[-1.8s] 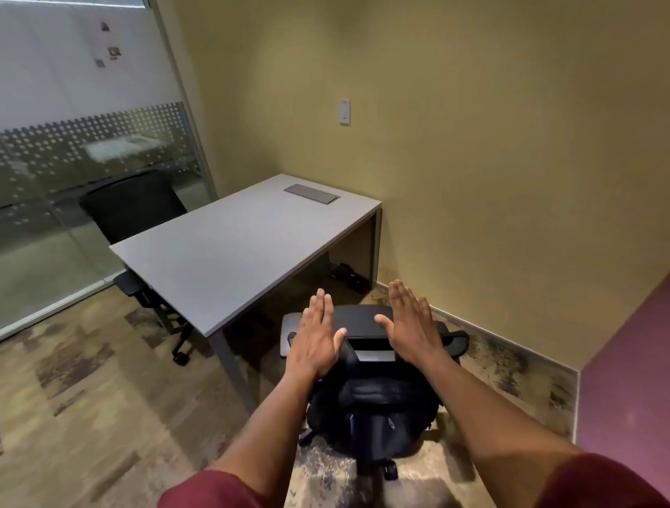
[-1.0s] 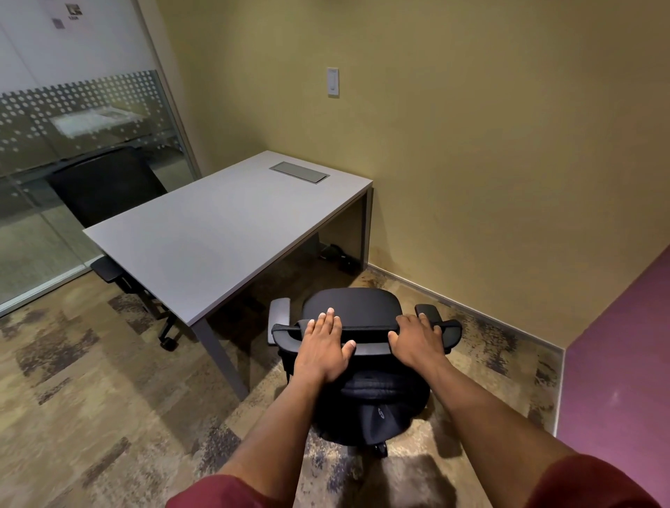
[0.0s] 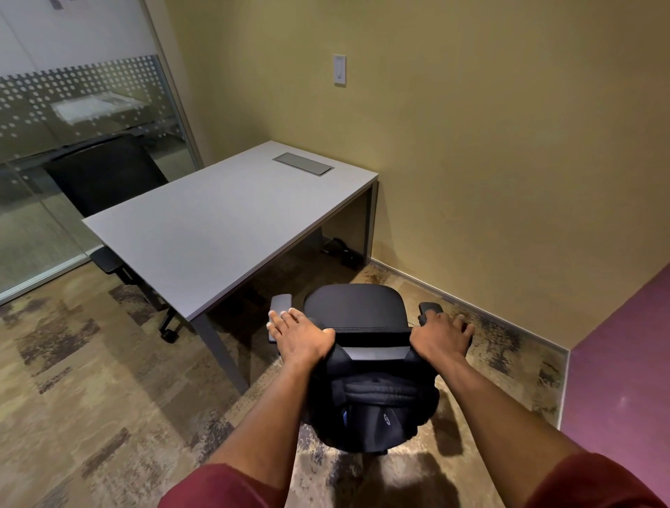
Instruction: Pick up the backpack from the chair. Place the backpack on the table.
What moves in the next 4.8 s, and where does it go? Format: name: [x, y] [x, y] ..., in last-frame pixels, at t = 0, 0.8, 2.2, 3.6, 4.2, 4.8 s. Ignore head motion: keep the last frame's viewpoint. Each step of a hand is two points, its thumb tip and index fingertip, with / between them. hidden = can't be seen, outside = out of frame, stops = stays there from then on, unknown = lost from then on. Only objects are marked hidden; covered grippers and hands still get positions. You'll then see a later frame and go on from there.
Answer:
black backpack with blue stripe: [374, 403] [371, 406] [380, 470] [552, 436] [582, 342] [533, 264]
left hand: [329, 328]/[290, 310] [296, 331]/[273, 335] [305, 378]/[297, 390] [551, 358]/[550, 348] [570, 288]/[559, 264] [524, 217]/[517, 212]
right hand: [422, 334]/[429, 323] [444, 336]/[467, 325] [454, 382]/[490, 378] [589, 401]/[597, 358] [625, 290]/[610, 278] [563, 223]/[562, 217]

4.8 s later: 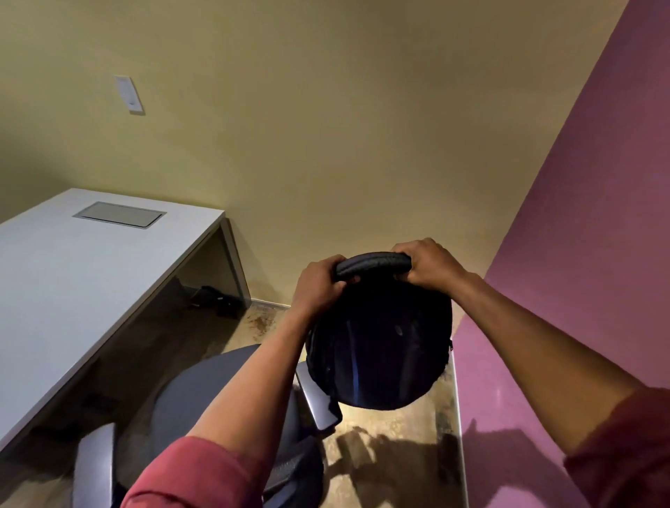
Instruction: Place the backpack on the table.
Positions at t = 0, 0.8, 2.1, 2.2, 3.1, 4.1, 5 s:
black backpack with blue stripe: [379, 335] [334, 280] [243, 222] [232, 216] [136, 202] [156, 206] [158, 195]
left hand: [356, 277]/[349, 270] [316, 211]/[318, 203] [218, 147]/[209, 147] [209, 147]/[195, 146] [130, 129]/[126, 128] [180, 139]/[158, 129] [174, 144]/[155, 139]
right hand: [398, 276]/[394, 268] [355, 207]/[349, 203] [240, 135]/[228, 135] [229, 128]/[216, 128] [110, 98]/[114, 107] [148, 107]/[144, 110] [154, 122]/[144, 114]

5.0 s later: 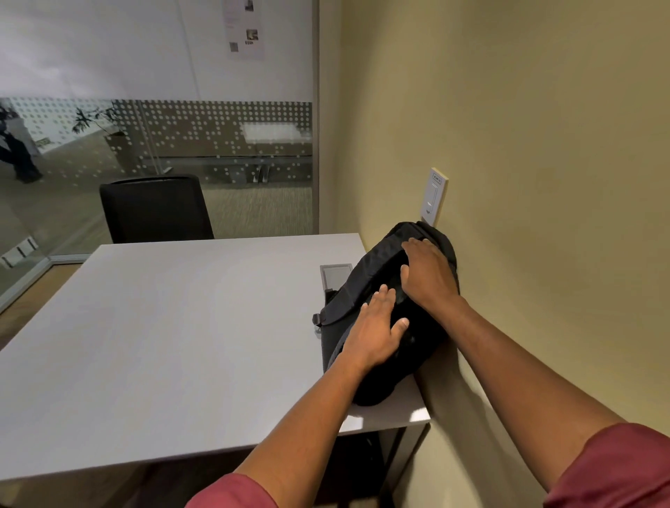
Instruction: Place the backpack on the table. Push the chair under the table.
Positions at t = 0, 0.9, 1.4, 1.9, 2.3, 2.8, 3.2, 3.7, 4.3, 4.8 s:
left hand: [403, 317]/[389, 287] [295, 506]/[273, 435] outside outside unknown
right hand: [407, 266]/[407, 243] [330, 442]/[342, 390] outside outside outside unknown

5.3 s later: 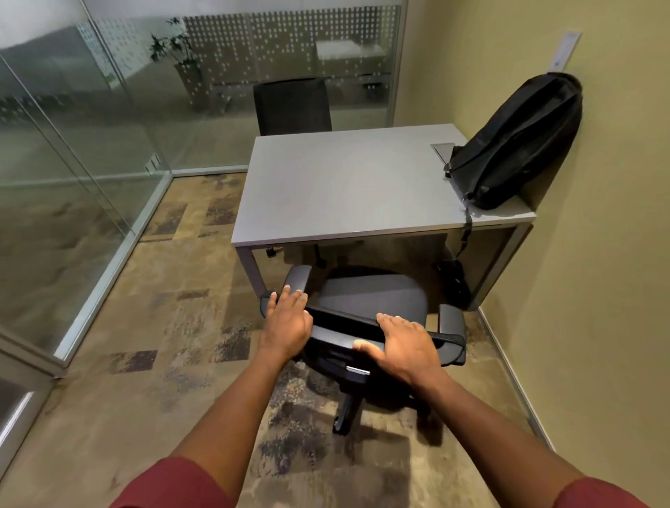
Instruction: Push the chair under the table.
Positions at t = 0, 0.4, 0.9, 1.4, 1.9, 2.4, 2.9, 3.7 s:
black office chair with gray armrests: [361, 330] [372, 317] [384, 300] [391, 283] [389, 269] [390, 266] stops
left hand: [305, 308]/[304, 292] [332, 290]/[329, 276] [361, 266]/[356, 257] [379, 232]/[376, 230] [378, 213]/[376, 215] [376, 205]/[375, 201] [371, 200]/[371, 200] [381, 199]/[377, 199]
right hand: [357, 337]/[382, 314] [390, 305]/[404, 289] [416, 270]/[422, 260] [429, 228]/[429, 225] [427, 206]/[425, 205] [424, 199]/[424, 202] [418, 198]/[418, 198] [417, 195]/[420, 197]

